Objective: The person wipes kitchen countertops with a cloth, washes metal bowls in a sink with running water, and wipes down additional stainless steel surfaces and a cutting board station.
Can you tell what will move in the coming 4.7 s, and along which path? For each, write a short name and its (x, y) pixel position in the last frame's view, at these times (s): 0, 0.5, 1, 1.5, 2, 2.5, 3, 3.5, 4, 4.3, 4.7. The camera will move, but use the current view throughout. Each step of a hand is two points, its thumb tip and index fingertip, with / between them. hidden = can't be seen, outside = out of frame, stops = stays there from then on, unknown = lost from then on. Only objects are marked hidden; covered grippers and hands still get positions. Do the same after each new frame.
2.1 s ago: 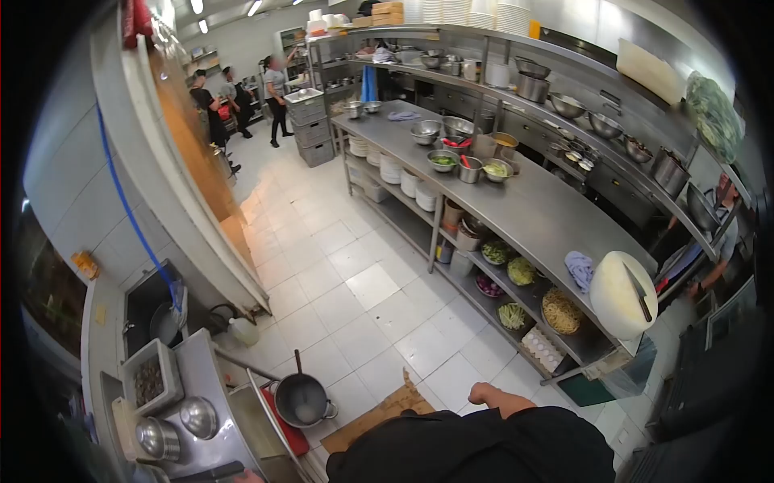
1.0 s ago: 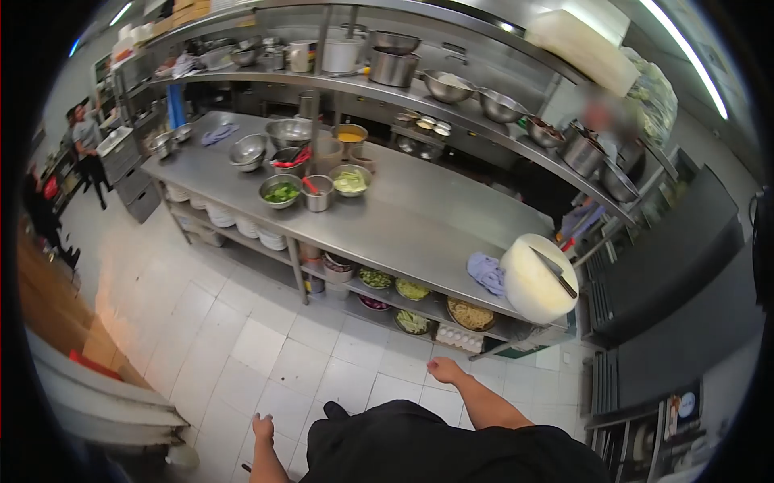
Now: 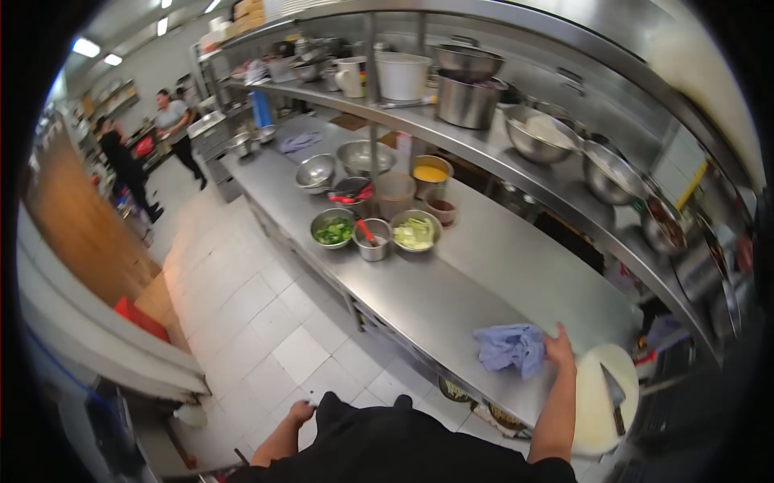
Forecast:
blue wiping cloth: (510, 348) (505, 313) (442, 328) (305, 288) (296, 227) (277, 187) (279, 157) (249, 181) (269, 170) (267, 161) (298, 164)
left hand: (317, 404)/(310, 403) (325, 410)/(316, 408) (311, 407)/(308, 408) (254, 355)/(254, 357) (247, 381)/(248, 388) (215, 299)/(216, 305) (214, 272)/(211, 280) (220, 281)/(218, 289) (205, 248)/(205, 254) (199, 236)/(200, 240) (202, 226)/(204, 230)
right hand: (544, 337)/(556, 325) (508, 305)/(523, 293) (418, 341)/(426, 314) (291, 271)/(288, 261) (276, 232)/(280, 210) (261, 176)/(271, 165) (269, 146)/(278, 143) (241, 176)/(239, 169) (256, 165)/(259, 153) (248, 159)/(255, 149) (278, 156)/(288, 149)

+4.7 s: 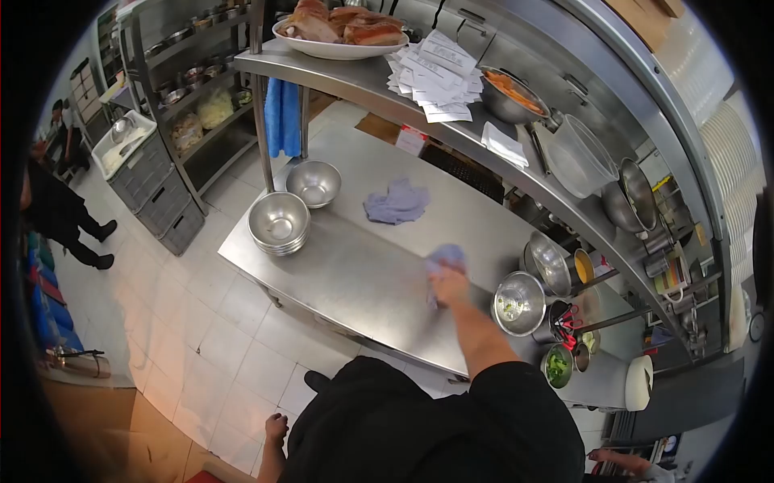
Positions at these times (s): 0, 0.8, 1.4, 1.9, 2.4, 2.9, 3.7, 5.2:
blue wiping cloth: (445, 268) (380, 286) (380, 286) (380, 286) (380, 286) (380, 286) hidden hidden
small steel bowl: (313, 184) (313, 184) (325, 177) (358, 229) (383, 384) (442, 459) outside hidden
left hand: (287, 414)/(282, 410) (267, 374)/(261, 373) (301, 438)/(298, 443) (318, 440)/(312, 437) (376, 440)/(369, 439) outside outside unknown
right hand: (431, 272)/(443, 254) (345, 195)/(361, 198) (341, 186)/(335, 195) (378, 243)/(370, 254) (419, 392)/(416, 396) (468, 452)/(470, 452) outside unknown

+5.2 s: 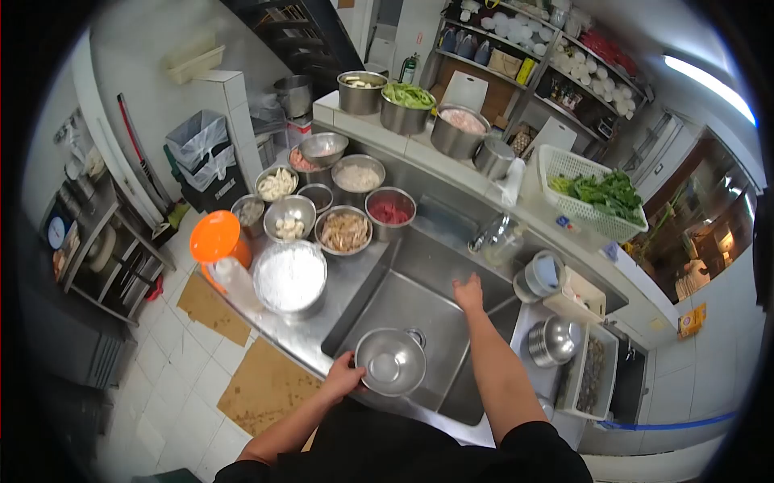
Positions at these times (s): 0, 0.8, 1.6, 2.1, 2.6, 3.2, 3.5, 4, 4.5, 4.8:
small steel bowl: (389, 361) (444, 309) (453, 308) (455, 312) (430, 304) (448, 300) (445, 304) (448, 303) (454, 313) (457, 319)
blue dish scrubber: (545, 273) (545, 268) (492, 284) (452, 299) (437, 303) (462, 282) (483, 304) (447, 310) (542, 278) (547, 270)
left hand: (365, 367)/(363, 352) (440, 299)/(441, 303) (447, 290)/(447, 283) (441, 300)/(448, 293) (439, 280)/(436, 287) (446, 268)/(454, 273) (436, 277)/(447, 280) (450, 281)/(449, 290) (473, 279)/(477, 276) (464, 287)/(462, 286)
right hand: (455, 278)/(476, 271) (538, 246)/(541, 247) (506, 262)/(510, 258) (452, 305)/(455, 295) (445, 304)/(448, 290) (468, 273)/(474, 268) (481, 288)/(488, 289) (466, 312)/(461, 302) (545, 271)/(553, 265) (483, 242)/(478, 248)

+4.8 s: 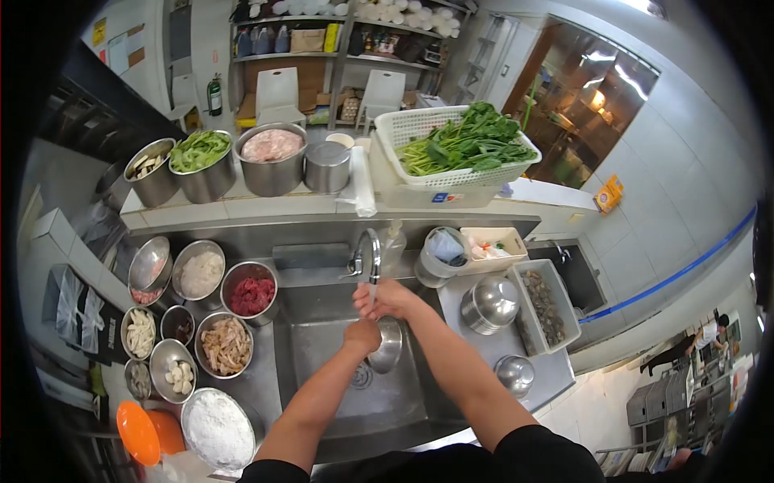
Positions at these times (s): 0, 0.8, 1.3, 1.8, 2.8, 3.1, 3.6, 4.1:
small steel bowl: (385, 345) (352, 328) (370, 319) (367, 319) (495, 301) stops
left hand: (372, 328)/(370, 325) (352, 347)/(360, 347) (341, 315)/(342, 308) (353, 326)/(353, 320) (354, 274)/(354, 266) (405, 360)/(393, 337) (477, 433)/(472, 435) (490, 479)/(489, 468)
right hand: (364, 280)/(362, 287) (361, 308)/(365, 306) (368, 297)/(369, 288) (391, 315)/(377, 298) (426, 417)/(425, 404) (424, 436)/(424, 427) (460, 478)/(458, 463) outside

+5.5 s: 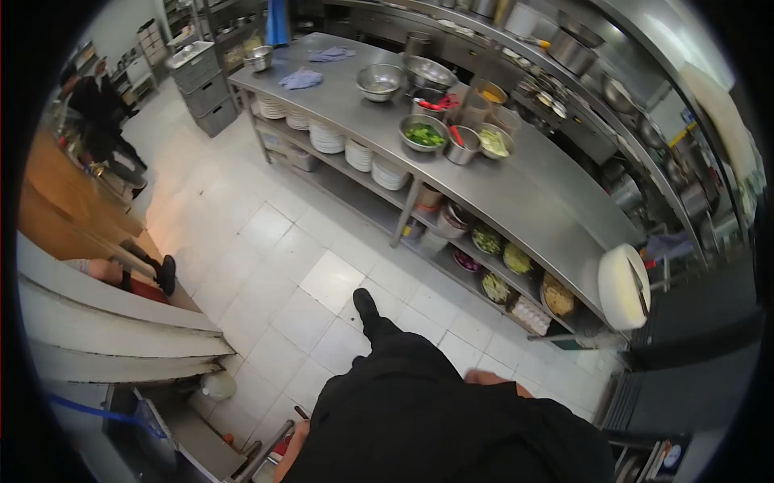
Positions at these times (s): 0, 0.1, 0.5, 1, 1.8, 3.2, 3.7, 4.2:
left hand: (320, 410)/(316, 415) (311, 407)/(307, 410) (282, 325)/(276, 325) (273, 306)/(271, 313) (200, 182)/(199, 187) (188, 157)/(187, 170) (158, 120)/(157, 124) (156, 124)/(156, 131)
right hand: (464, 382)/(466, 382) (460, 383)/(462, 382) (383, 253)/(385, 253) (340, 240)/(345, 240) (275, 163)/(279, 163) (220, 82)/(222, 82) (204, 89)/(209, 90) (197, 93)/(202, 92)

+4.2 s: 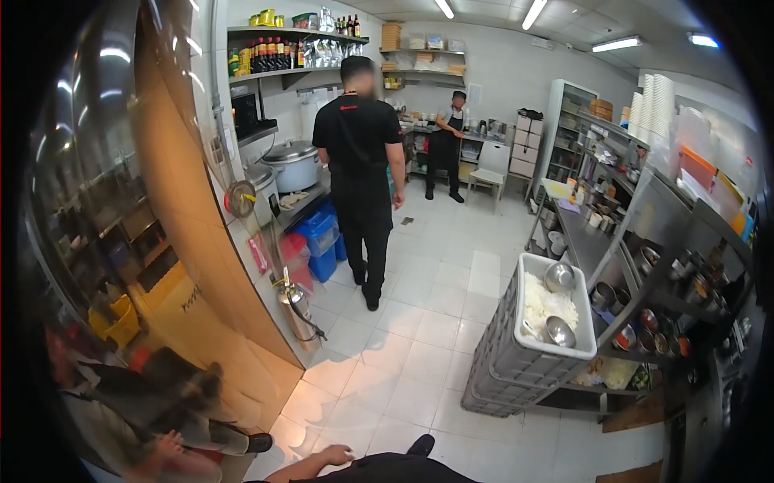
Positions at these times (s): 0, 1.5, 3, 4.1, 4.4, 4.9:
left hand: (355, 455)/(351, 448) (403, 312)/(400, 312) (400, 320)/(390, 322) (414, 315)/(405, 317) stops
right hand: outside (498, 308)/(513, 293) (511, 293)/(525, 282) stops

